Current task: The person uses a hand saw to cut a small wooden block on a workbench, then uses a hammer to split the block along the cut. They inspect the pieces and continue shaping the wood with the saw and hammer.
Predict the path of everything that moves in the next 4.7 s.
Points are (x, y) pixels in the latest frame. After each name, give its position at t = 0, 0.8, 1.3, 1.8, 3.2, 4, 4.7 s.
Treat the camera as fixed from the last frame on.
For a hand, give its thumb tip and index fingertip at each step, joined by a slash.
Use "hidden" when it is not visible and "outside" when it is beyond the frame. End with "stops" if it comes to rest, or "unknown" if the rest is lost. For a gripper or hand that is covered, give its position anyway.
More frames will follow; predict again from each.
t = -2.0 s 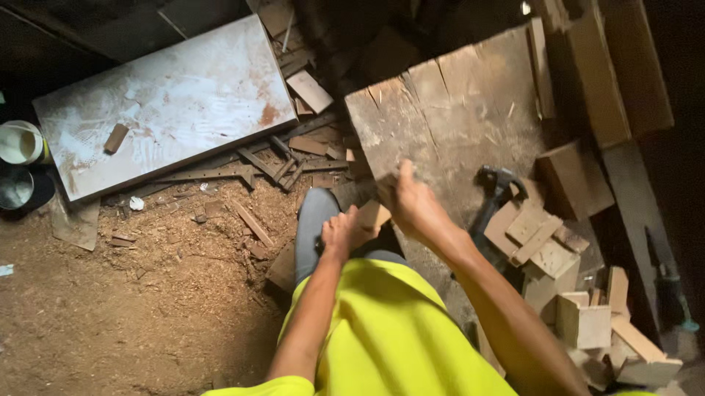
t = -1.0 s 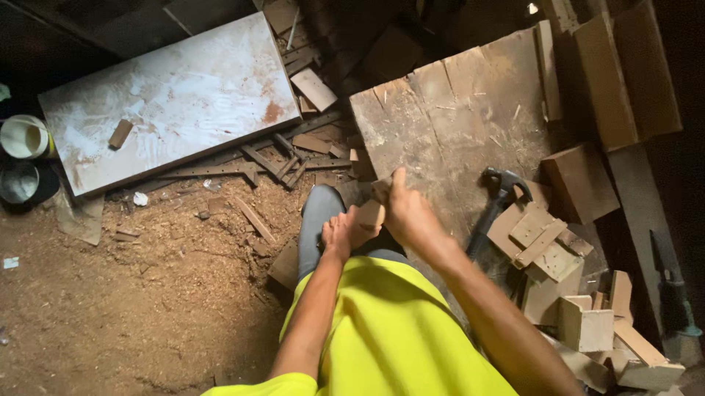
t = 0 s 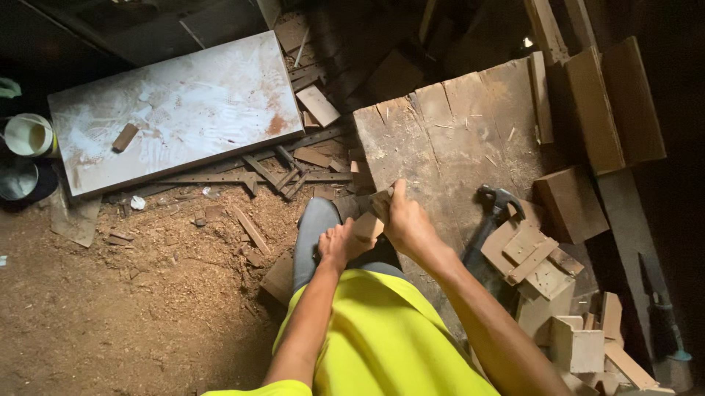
hand saw: (376, 202) (429, 204) (431, 211) (434, 212) (413, 206) (400, 206) (403, 203)
right hand: (379, 197)/(391, 191) (428, 203)/(455, 188) (446, 204)/(466, 202) (457, 217)/(482, 212) (425, 192)/(448, 208) (419, 185)/(422, 203) (429, 167)/(424, 214)

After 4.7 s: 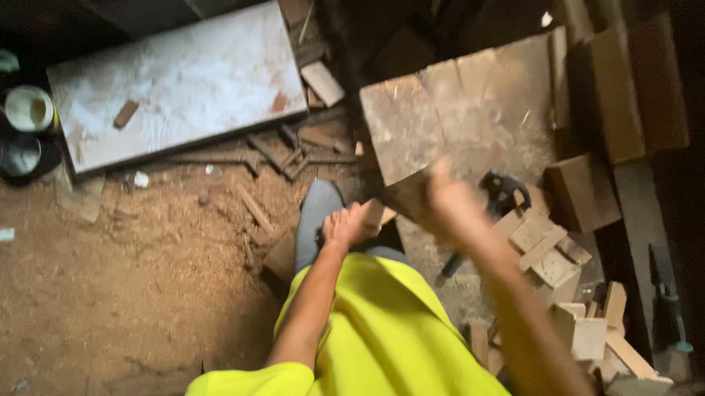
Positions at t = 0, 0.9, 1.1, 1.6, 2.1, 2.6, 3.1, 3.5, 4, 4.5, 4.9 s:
hand saw: (412, 196) (390, 197) (431, 209) (437, 209) (448, 216) (443, 207) (442, 198) (414, 193) (415, 199) (421, 195) (406, 197)
right hand: (440, 160)/(433, 207) (399, 200)/(416, 170) (454, 211)/(473, 200) (448, 209)/(473, 190) (460, 211)/(482, 197) (479, 207)/(491, 202) (459, 194)/(484, 185) (424, 192)/(444, 169) (428, 198)/(446, 185) (443, 204)/(461, 187) (409, 176)/(425, 189)

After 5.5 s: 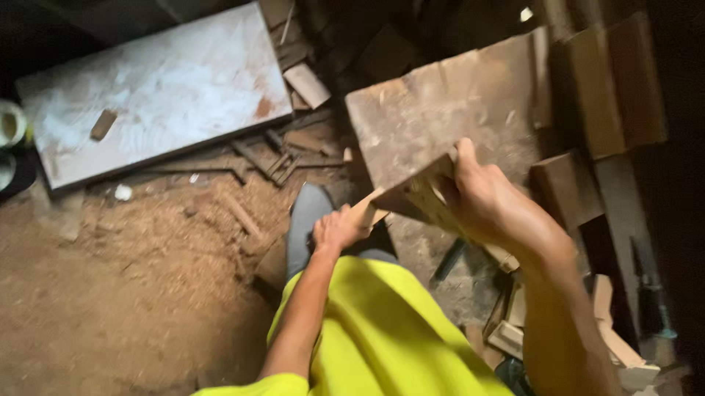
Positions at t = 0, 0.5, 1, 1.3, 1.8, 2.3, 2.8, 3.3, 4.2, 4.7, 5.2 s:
hand saw: (424, 195) (426, 190) (428, 186) (393, 197) (406, 193) (411, 193) (411, 183) (428, 196) (437, 190) (439, 194) (425, 190)
right hand: (448, 190)/(465, 184) (434, 189)/(457, 179) (441, 186)/(460, 175) (393, 176)/(405, 184) (413, 188)/(434, 166) (416, 188)/(431, 174) (399, 177)/(416, 170) (461, 195)/(472, 200) (447, 186)/(453, 178) (444, 186)/(462, 170) (446, 190)/(461, 175)

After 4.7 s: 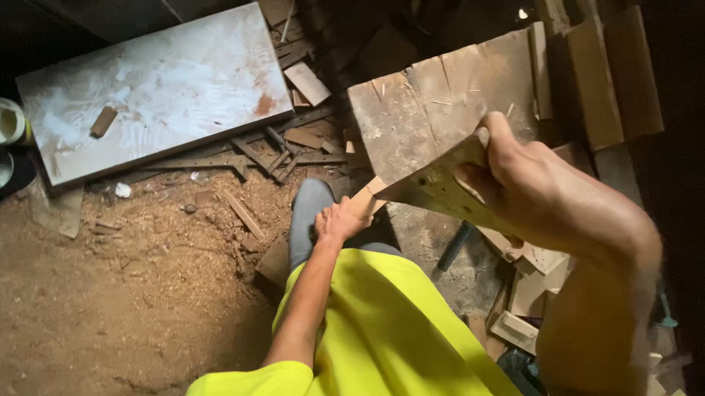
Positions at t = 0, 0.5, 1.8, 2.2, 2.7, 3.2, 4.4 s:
hand saw: (443, 185) (428, 184) (424, 184) (403, 190) (413, 183) (418, 186) (406, 189)
right hand: (447, 177)/(465, 161) (448, 182)/(463, 168) (443, 168)/(454, 178) (413, 172)/(427, 175) (442, 166)/(441, 200) (422, 181)/(446, 178) (426, 182)/(444, 174)

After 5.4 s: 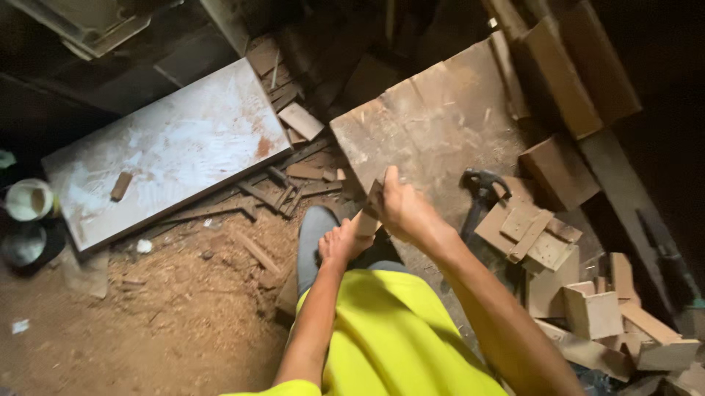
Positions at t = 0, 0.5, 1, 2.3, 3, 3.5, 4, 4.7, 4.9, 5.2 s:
hand saw: (376, 196) (372, 197) (376, 195) (376, 191) (389, 181) (399, 179) (403, 180) (379, 191) (400, 192) (380, 195)
small wooden block: (365, 222) (365, 224) (367, 223) (362, 220) (362, 216) (362, 214) stops
right hand: (373, 189)/(390, 182) (370, 188)/(387, 175) (378, 187)/(397, 174) (383, 180)/(401, 167) (393, 162)/(405, 157) (397, 181)/(418, 164) (399, 179)/(419, 165) (378, 187)/(402, 171) (402, 187)/(421, 182) (383, 180)/(399, 185)

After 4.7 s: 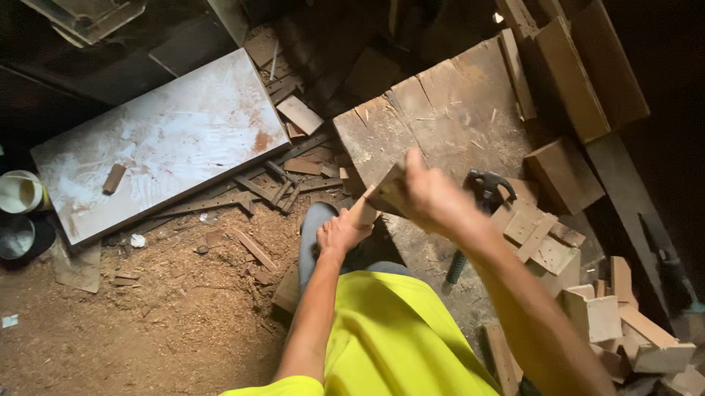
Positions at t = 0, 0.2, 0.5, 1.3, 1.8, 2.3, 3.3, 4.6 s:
hand saw: (390, 192) (412, 194) (391, 196) (413, 195) (408, 197) (410, 196) (419, 192) (392, 192)
right hand: (390, 188)/(414, 172) (415, 189)/(433, 184) (395, 182)/(410, 186) (418, 190)/(437, 180) (416, 186)/(432, 182) (417, 183)/(436, 180) (426, 186)/(440, 186) (396, 180)/(410, 178)

